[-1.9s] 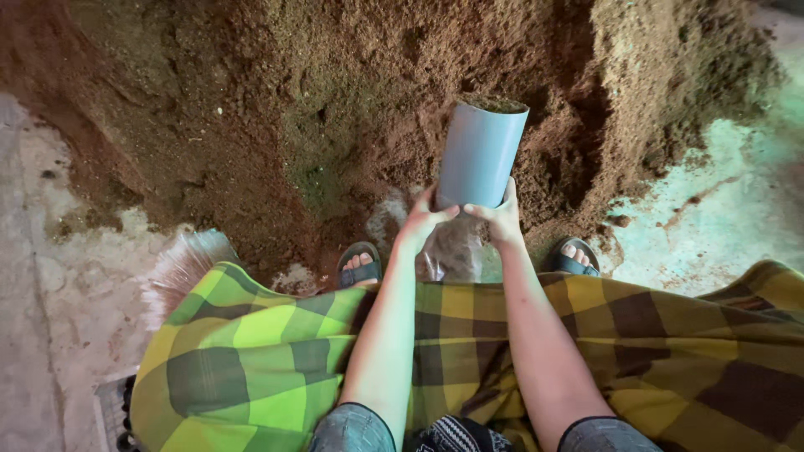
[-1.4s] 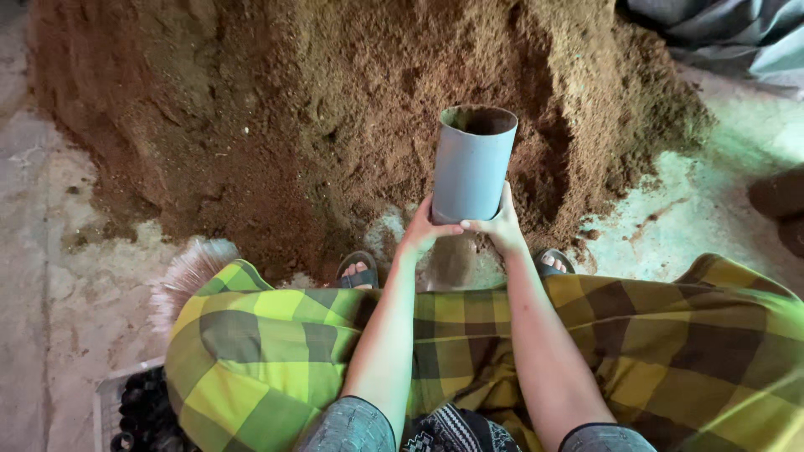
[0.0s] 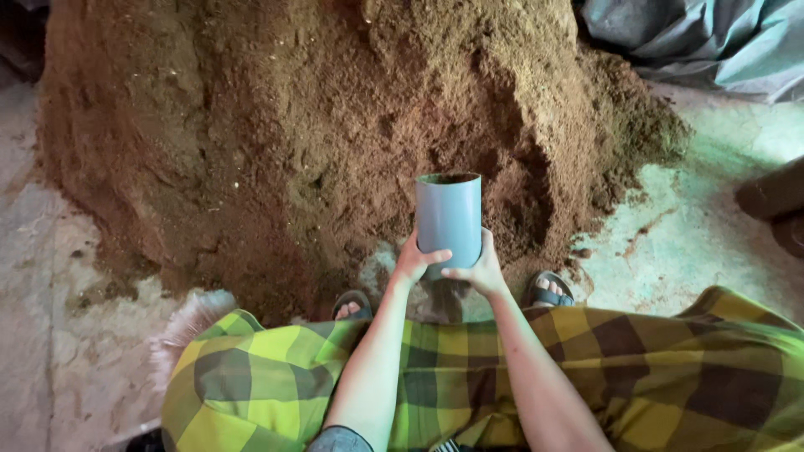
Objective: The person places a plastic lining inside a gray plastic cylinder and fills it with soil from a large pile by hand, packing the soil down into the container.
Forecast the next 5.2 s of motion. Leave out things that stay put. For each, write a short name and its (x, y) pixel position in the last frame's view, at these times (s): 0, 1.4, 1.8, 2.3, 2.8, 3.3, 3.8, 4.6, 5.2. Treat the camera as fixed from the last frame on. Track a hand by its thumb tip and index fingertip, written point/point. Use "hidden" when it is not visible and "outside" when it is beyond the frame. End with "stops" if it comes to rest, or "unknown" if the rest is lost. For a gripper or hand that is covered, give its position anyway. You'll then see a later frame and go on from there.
gray plastic cylinder: (448, 222) (481, 251) (475, 244) (476, 237) (474, 237) (474, 235) (476, 229) (479, 216) (479, 213)
clear plastic lining bag: (446, 298) (476, 311) (470, 305) (471, 300) (469, 301) (466, 297) (470, 293) (469, 279) (467, 280)
left hand: (458, 254)/(436, 221) (478, 260)/(456, 282) (477, 264)/(462, 273) (469, 260)/(460, 272) (470, 261)/(456, 270) (478, 261)/(460, 268) (477, 258)/(460, 258) (479, 241)/(460, 238) (481, 245)/(461, 235)
right hand: (440, 273)/(472, 228) (472, 271)/(485, 274) (473, 270)/(487, 273) (470, 261)/(488, 261) (471, 262)/(492, 261) (473, 258)/(491, 256) (473, 259)/(483, 253) (477, 242)/(487, 237) (472, 244)/(486, 229)

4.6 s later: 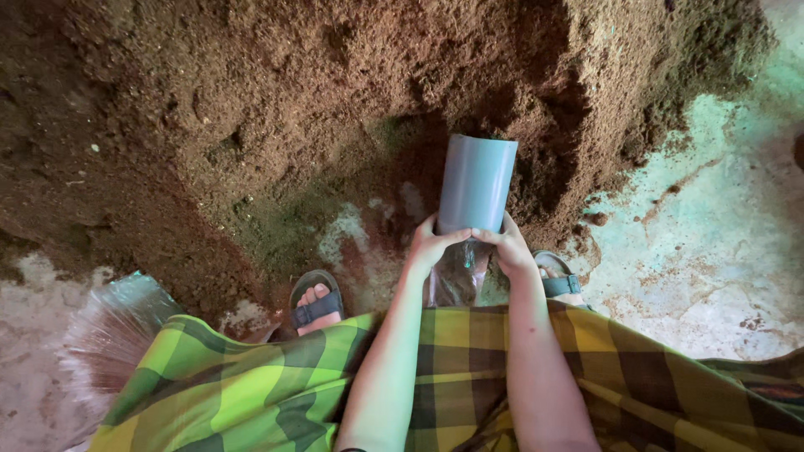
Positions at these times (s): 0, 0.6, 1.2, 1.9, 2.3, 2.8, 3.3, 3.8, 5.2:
gray plastic cylinder: (476, 187) (478, 192) (501, 208) (527, 224) (480, 202) (452, 202) (446, 179) (452, 162) (475, 152)
clear plastic lining bag: (459, 274) (458, 281) (459, 315) (461, 328) (473, 291) (456, 285) (443, 266) (444, 258) (451, 282)
left hand: (476, 233)/(450, 214) (479, 242)/(451, 212) (486, 291)/(458, 219) (487, 304)/(471, 242) (454, 273)/(450, 258) (454, 243)/(441, 242) (452, 229)/(436, 221) (452, 209)/(431, 197) (464, 245)/(435, 173)
right hand: (472, 225)/(484, 211) (468, 240)/(486, 210) (475, 295)/(513, 220) (512, 304)/(527, 241) (507, 235)/(488, 237) (466, 232)/(464, 240) (455, 224)/(458, 200) (454, 207)/(461, 185) (452, 247)/(487, 168)

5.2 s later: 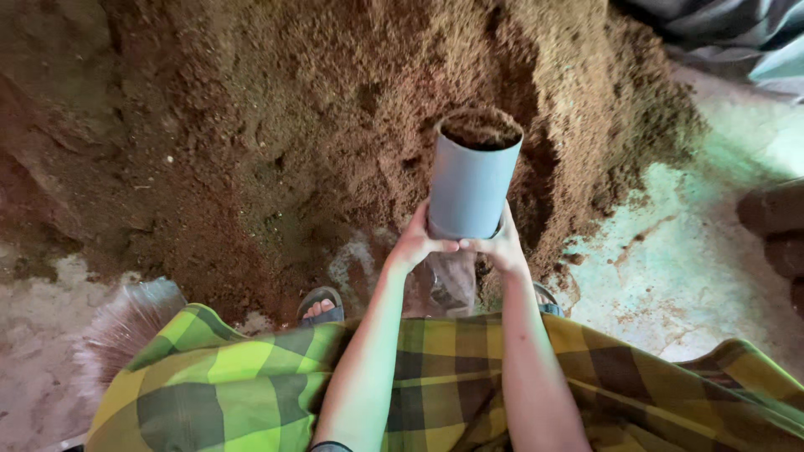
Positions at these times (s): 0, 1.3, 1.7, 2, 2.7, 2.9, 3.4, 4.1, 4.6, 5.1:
gray plastic cylinder: (472, 177) (470, 243) (479, 277) (484, 263) (480, 222) (481, 220) (495, 185) (482, 203) (463, 207) (456, 199)
clear plastic lining bag: (450, 282) (459, 329) (473, 339) (476, 322) (466, 290) (466, 288) (473, 277) (464, 301) (454, 297) (452, 293)
left hand: (462, 252)/(441, 196) (476, 302)/(440, 279) (500, 314)/(454, 305) (500, 295)/(465, 285) (479, 256)/(460, 244) (474, 256)/(458, 242) (481, 243)/(468, 202) (470, 281)/(453, 213) (467, 274)/(442, 202) (466, 266)/(437, 201)
right hand: (453, 247)/(482, 190) (465, 295)/(472, 273) (485, 299)/(477, 309) (490, 286)/(479, 301) (471, 258)/(478, 250) (472, 258)/(480, 249) (479, 242)/(497, 205) (477, 283)/(504, 204) (450, 288)/(486, 209) (441, 274)/(498, 197)

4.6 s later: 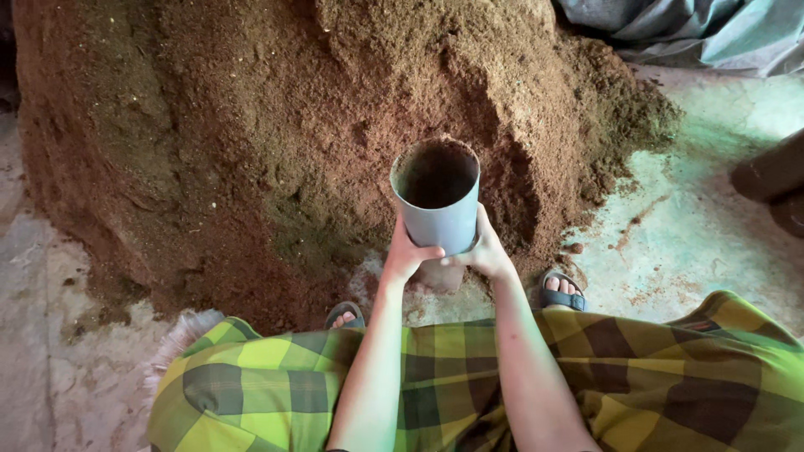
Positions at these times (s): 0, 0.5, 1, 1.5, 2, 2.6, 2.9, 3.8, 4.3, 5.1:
gray plastic cylinder: (437, 200) (430, 194) (431, 193) (450, 188) (445, 218) (431, 222) (424, 200) (419, 190) (420, 194) (434, 192)
clear plastic lining bag: (442, 276) (439, 273) (441, 270) (443, 278) (453, 288) (445, 284) (437, 265) (431, 262) (433, 264) (431, 279)
left hand: (450, 255)/(422, 200) (447, 247)/(417, 199) (445, 248)/(423, 203) (440, 239)/(427, 200) (436, 242)/(435, 262) (440, 257)/(429, 255) (436, 234)/(421, 231) (422, 220)/(409, 217) (429, 237)/(412, 220) (440, 263)/(415, 210)
right hand: (435, 267)/(457, 199) (427, 257)/(466, 188) (429, 254)/(463, 183) (445, 237)/(473, 194) (442, 243)/(452, 242) (427, 249)/(438, 234) (422, 228)/(432, 210) (418, 218)/(433, 200) (410, 224)/(427, 201) (428, 257)/(450, 192)

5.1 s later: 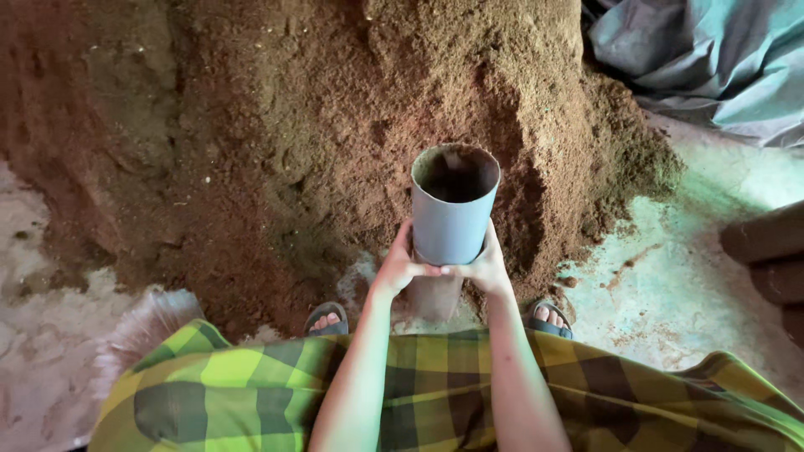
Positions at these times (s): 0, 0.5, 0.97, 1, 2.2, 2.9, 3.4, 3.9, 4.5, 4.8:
gray plastic cylinder: (452, 207) (458, 218) (450, 250) (450, 252) (439, 228) (462, 200) (466, 204) (458, 213) (452, 208) (458, 204)
clear plastic lining bag: (435, 296) (438, 312) (447, 320) (448, 321) (444, 291) (439, 290) (439, 291) (444, 299) (441, 295) (441, 289)
left hand: (447, 282)/(428, 222) (448, 296)/(426, 233) (463, 275)/(433, 270) (464, 277)/(434, 274) (443, 258)/(425, 260) (446, 266)/(432, 217) (448, 277)/(433, 214) (464, 274)/(428, 209) (469, 263)/(435, 205) (462, 263)/(437, 209)
right hand: (436, 273)/(467, 209) (440, 296)/(473, 220) (440, 276)/(458, 272) (440, 278)/(456, 276) (431, 252)/(445, 247) (445, 259)/(472, 210) (446, 278)/(484, 201) (441, 280)/(474, 225) (436, 268)/(471, 222) (437, 266)/(477, 218)

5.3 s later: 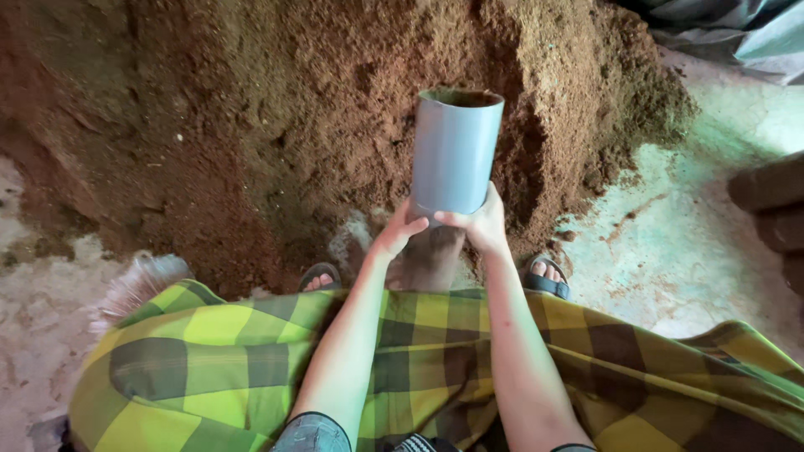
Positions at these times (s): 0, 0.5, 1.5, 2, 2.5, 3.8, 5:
gray plastic cylinder: (455, 154) (439, 232) (418, 184) (413, 180) (414, 180) (454, 178) (405, 225)
clear plastic lining bag: (431, 259) (442, 300) (428, 254) (422, 247) (424, 248) (426, 274) (419, 284)
left hand: (447, 217)/(430, 183) (435, 259)/(422, 272) (421, 212)/(413, 219) (409, 206)/(409, 215) (419, 214)/(410, 221) (448, 257)/(415, 191) (425, 247)/(404, 253)
right hand: (430, 216)/(467, 183) (431, 261)/(448, 267) (425, 221)/(437, 211) (400, 208)/(423, 203) (402, 205)/(428, 200) (433, 253)/(465, 188) (404, 242)/(416, 248)

